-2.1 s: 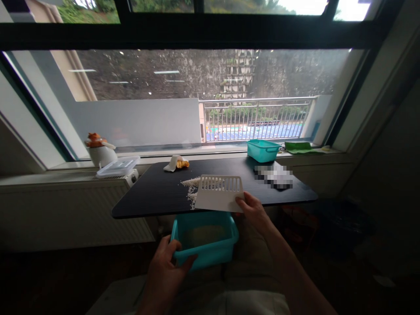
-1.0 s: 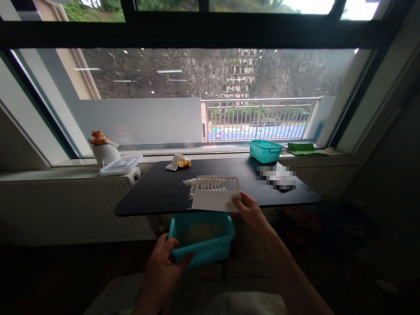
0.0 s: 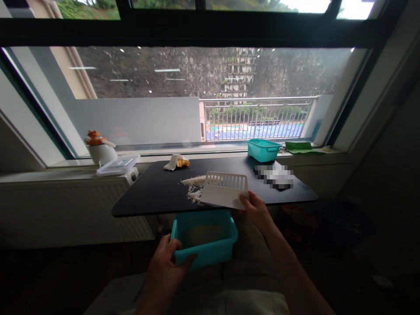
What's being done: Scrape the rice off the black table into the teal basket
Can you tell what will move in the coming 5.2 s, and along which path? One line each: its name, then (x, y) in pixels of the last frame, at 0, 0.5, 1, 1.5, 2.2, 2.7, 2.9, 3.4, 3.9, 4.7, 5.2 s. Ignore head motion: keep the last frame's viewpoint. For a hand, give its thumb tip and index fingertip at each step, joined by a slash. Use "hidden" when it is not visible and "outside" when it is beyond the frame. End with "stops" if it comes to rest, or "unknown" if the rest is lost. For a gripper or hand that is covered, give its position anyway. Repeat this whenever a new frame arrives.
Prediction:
white slotted plastic scraper: (225, 190) (224, 196) (222, 191) (239, 189) (233, 193) (234, 194) (234, 192) (232, 195) (245, 189) (234, 189) (235, 193)
right hand: (239, 197)/(238, 194) (240, 200)/(237, 197) (236, 196)/(234, 194) (252, 195)/(250, 194) (248, 198)/(246, 196) (249, 199)/(246, 196) (248, 198)/(246, 195) (247, 200)/(244, 197) (255, 192)/(254, 191) (248, 197)/(246, 196) (249, 199)/(246, 197)

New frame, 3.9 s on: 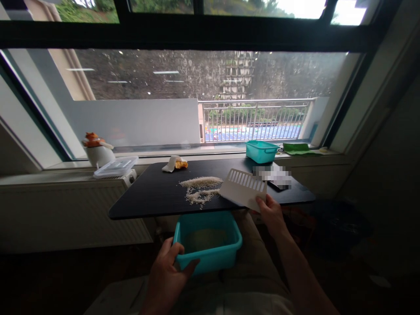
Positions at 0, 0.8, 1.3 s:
white slotted plastic scraper: (243, 190) (233, 191) (234, 195)
right hand: (253, 193)/(253, 192) (246, 198)/(244, 197) (247, 200)/(245, 198)

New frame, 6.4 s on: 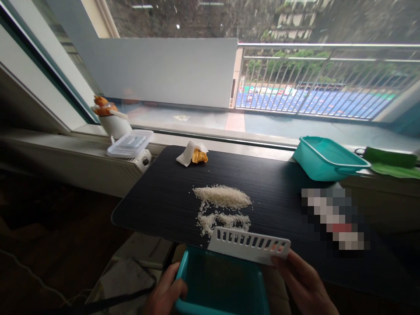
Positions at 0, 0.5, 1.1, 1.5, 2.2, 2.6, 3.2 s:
white slotted plastic scraper: (249, 246) (240, 239) (259, 231) (239, 228) (242, 239) (231, 221) (235, 231)
right hand: (272, 258)/(265, 246) (263, 252)/(256, 242) (281, 249)/(276, 238) (261, 240)/(254, 233) (266, 247)/(257, 241) (252, 234)/(245, 229) (258, 240)/(251, 236)

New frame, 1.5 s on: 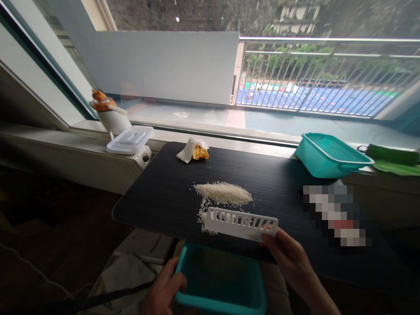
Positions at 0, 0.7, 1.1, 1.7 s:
white slotted plastic scraper: (241, 225) (244, 236) (232, 218) (237, 227)
right hand: (263, 236)/(256, 230) (269, 244)/(260, 237) (255, 230)/(247, 226) (260, 237)/(253, 233)

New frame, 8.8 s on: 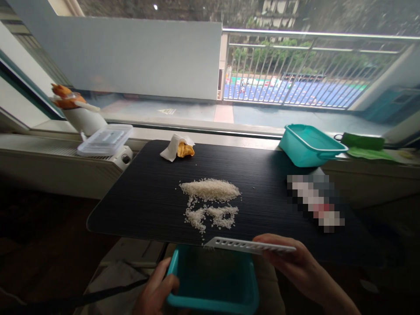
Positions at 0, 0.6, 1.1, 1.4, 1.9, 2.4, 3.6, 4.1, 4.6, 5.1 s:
teal plastic basket: hidden (209, 277) (206, 275) (204, 274) (203, 273) (202, 272) (200, 270) (206, 275) (209, 277) (220, 280)
white slotted plastic scraper: (249, 246) (241, 230) (233, 228) (225, 225) (226, 228) (230, 234) (226, 232) (232, 225) (233, 238) (269, 238)
right hand: (263, 247)/(252, 246) (252, 235)/(242, 233) (244, 235)/(235, 234) (236, 228)/(228, 227) (237, 233)/(228, 232) (242, 238)/(233, 237) (235, 235)/(225, 236) (243, 233)/(235, 231) (245, 239)/(236, 240) (282, 248)/(270, 241)

